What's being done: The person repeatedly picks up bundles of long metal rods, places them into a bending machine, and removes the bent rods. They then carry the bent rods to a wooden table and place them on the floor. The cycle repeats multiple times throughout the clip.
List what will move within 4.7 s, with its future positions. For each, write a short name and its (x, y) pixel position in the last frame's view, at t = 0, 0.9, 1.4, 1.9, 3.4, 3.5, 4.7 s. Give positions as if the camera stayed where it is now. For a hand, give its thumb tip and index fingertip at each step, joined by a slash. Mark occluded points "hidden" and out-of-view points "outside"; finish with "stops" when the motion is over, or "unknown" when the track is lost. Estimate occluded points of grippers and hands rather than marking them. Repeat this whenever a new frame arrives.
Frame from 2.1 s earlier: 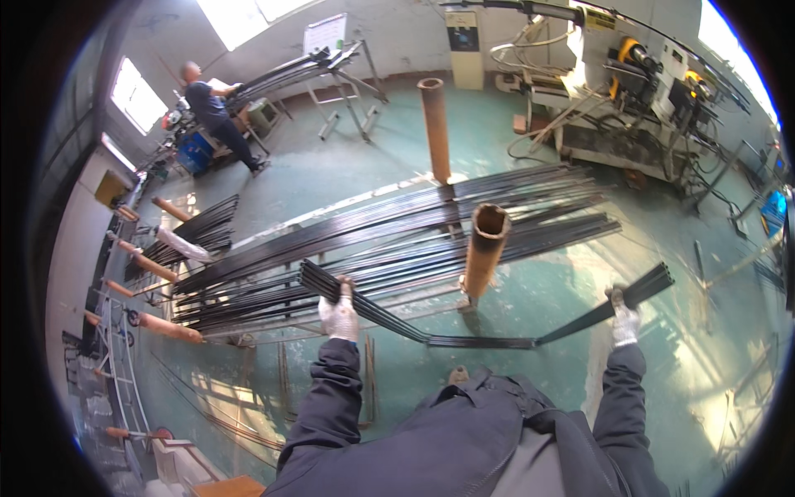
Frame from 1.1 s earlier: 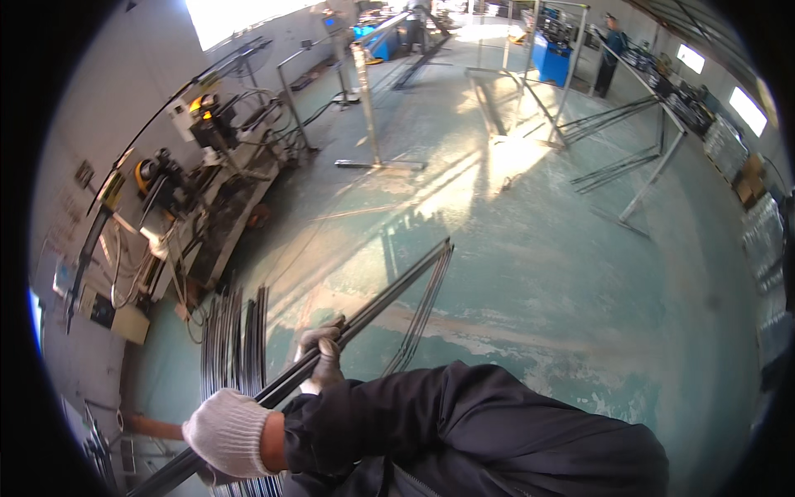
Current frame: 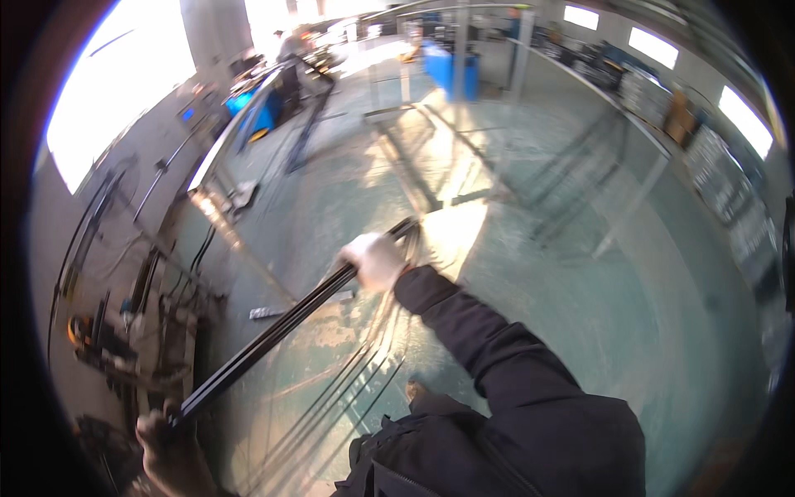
bundle of U-shaped dark metal rods: (407, 236) (332, 27) (293, 44) (269, 78) hidden hidden hidden
left hand: (138, 425)/(147, 426) (208, 161)/(206, 165) (209, 162)/(205, 164) (204, 172)/(204, 174) (280, 434)/(283, 436) (282, 456)/(285, 458) outside
right hand: (351, 267)/(344, 260) (306, 52)/(305, 50) (264, 73)/(264, 74) (249, 90)/(250, 88) (256, 347)/(255, 342) (240, 371)/(243, 367) outside

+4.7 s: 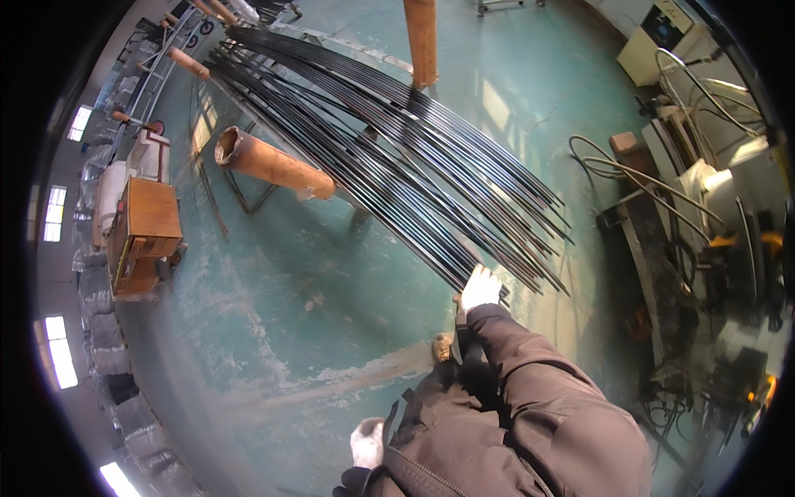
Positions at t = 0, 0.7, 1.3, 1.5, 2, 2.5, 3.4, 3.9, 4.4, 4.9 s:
bundle of long dark metal rods: hidden (352, 182) (353, 182) (346, 180) (340, 200) (514, 363) (720, 423) (746, 365) (747, 338) (738, 331)
left hand: (379, 423)/(379, 421) (391, 383)/(391, 379) (394, 306)/(398, 305) (385, 257)/(393, 260) (344, 207)/(363, 206) (451, 275)/(447, 286) unknown
right hand: (462, 292)/(483, 267) (469, 292)/(476, 287) (477, 276)/(486, 289) (494, 308)/(511, 308) (606, 483)/(610, 484) (602, 437)/(603, 446) (695, 452)/(696, 449) (741, 409)/(742, 405) (746, 382)/(745, 379) (751, 373)/(750, 367)

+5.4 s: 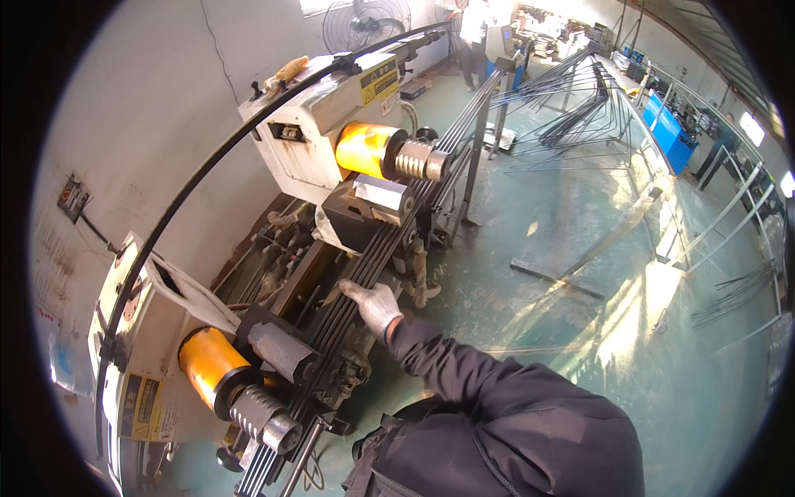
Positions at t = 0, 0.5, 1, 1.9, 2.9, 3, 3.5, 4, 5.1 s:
bundle of long dark metal rods: (338, 317) (349, 298) (348, 304) (350, 296) (344, 313) (345, 316) (343, 323) (331, 317) (343, 290)
left hand: (242, 495)/(241, 496) (244, 494)/(240, 496) outside/(246, 494) (250, 491)/(256, 483) (403, 450)/(404, 449) (413, 478)/(416, 477) outside (406, 470)/(408, 469) outside
right hand: (344, 282)/(358, 293) (378, 242)/(378, 243) (366, 252)/(366, 253) (379, 233)/(382, 246) (329, 295)/(346, 293) (327, 293)/(347, 288) (328, 284)/(350, 275) (319, 288)/(333, 281) (309, 294)/(327, 295)

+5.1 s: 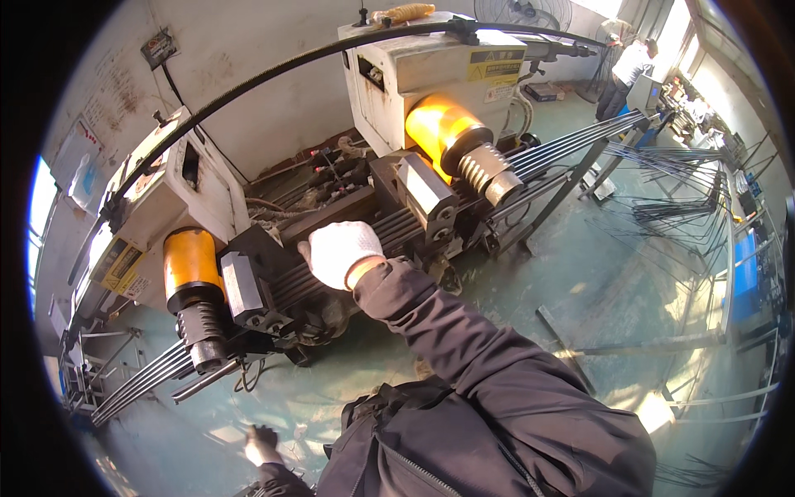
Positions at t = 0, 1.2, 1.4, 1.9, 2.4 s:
bundle of long dark metal rods: (342, 258) (359, 257) (352, 255) (343, 261) (328, 270)
right hand: (305, 246)/(326, 253) outside outside outside outside

